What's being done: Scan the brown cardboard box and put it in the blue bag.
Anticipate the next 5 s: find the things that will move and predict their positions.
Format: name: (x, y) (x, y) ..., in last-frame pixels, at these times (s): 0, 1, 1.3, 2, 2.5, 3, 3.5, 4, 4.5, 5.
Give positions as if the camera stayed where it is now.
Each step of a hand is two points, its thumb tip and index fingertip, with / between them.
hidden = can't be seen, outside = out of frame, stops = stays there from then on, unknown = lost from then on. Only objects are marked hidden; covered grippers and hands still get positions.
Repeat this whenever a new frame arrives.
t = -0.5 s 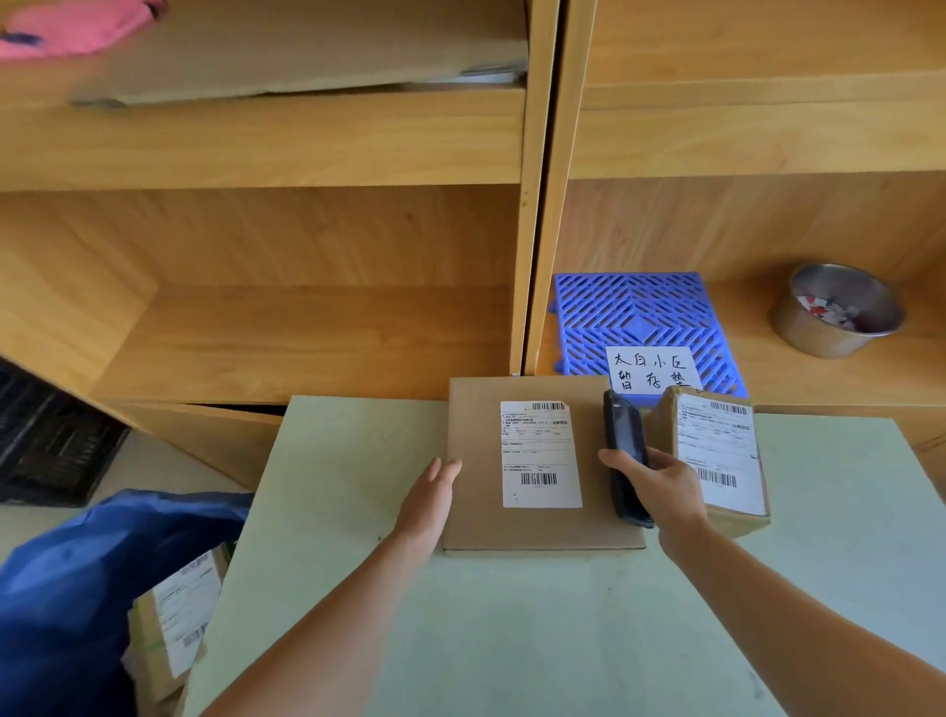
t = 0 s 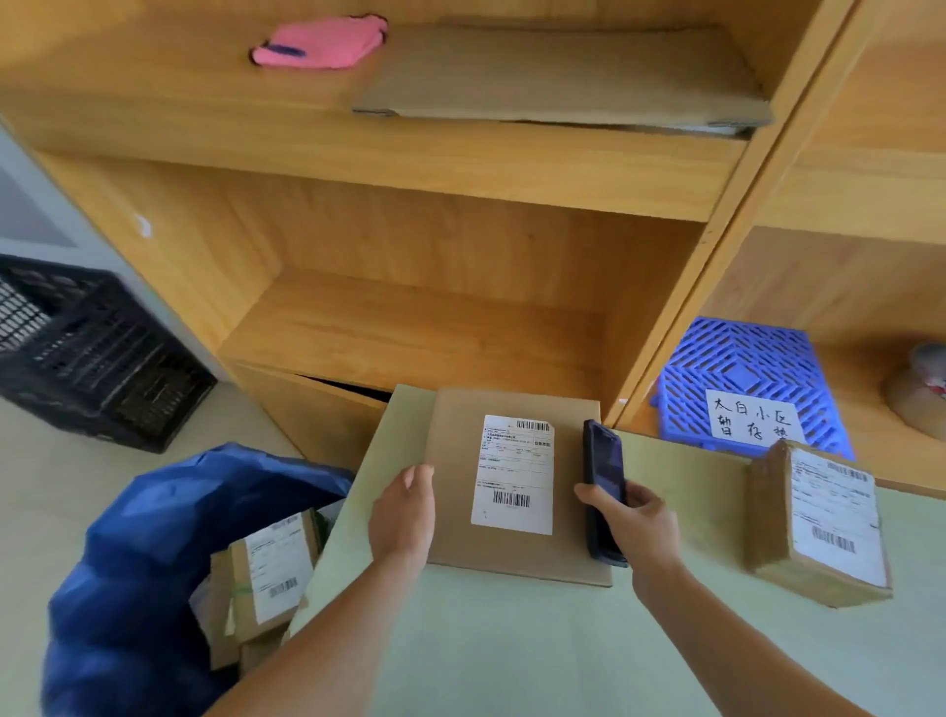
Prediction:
large flat cardboard box: (516, 483) (239, 548) (223, 580) (209, 583) stops
small cardboard box: (820, 523) (820, 523) (820, 523) (820, 523) (820, 523) (820, 523) (820, 523) (820, 523) (802, 520) (630, 506)
black handheld scanner: (605, 491) (245, 512) (276, 501) (498, 451) (852, 506) outside outside outside (895, 544) (705, 525)
left hand: (420, 465)/(435, 477) (41, 594)/(66, 604) (81, 546)/(73, 534) (353, 438)/(354, 419) (658, 441)/(642, 423) (855, 496)/(805, 474) (818, 493)/(784, 476) (800, 492)/(763, 474) (785, 492)/(806, 506) (602, 486)/(610, 488)
right hand: (579, 487)/(603, 483) (214, 523)/(247, 508) (248, 513)/(283, 488) (472, 466)/(505, 436) (825, 526)/(856, 482) outside outside outside (868, 538)/(870, 538) (678, 526)/(689, 518)

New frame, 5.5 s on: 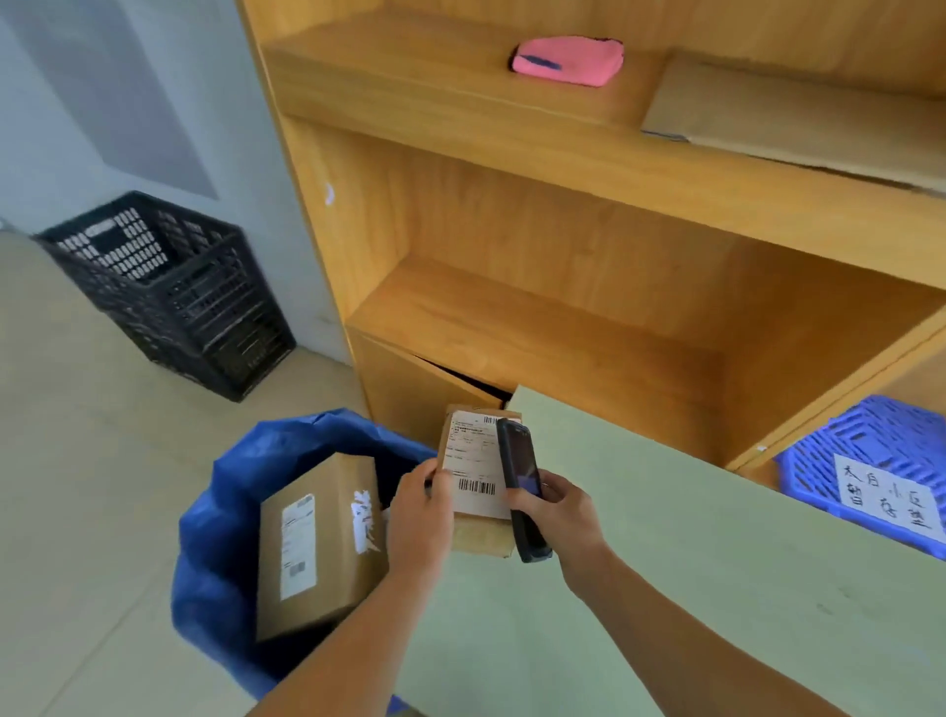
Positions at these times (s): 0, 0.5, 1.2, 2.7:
small cardboard box: (477, 479) (408, 498) (414, 521) (414, 521)
black handheld scanner: (523, 489) (440, 488) (682, 515) (816, 671)
left hand: (443, 467)/(458, 465) (362, 449)/(362, 456) (586, 448)/(568, 426) (739, 619)/(719, 576)
right hand: (500, 496)/(516, 478) (410, 490)/(440, 471) (652, 513)/(684, 505) (784, 669)/(850, 675)

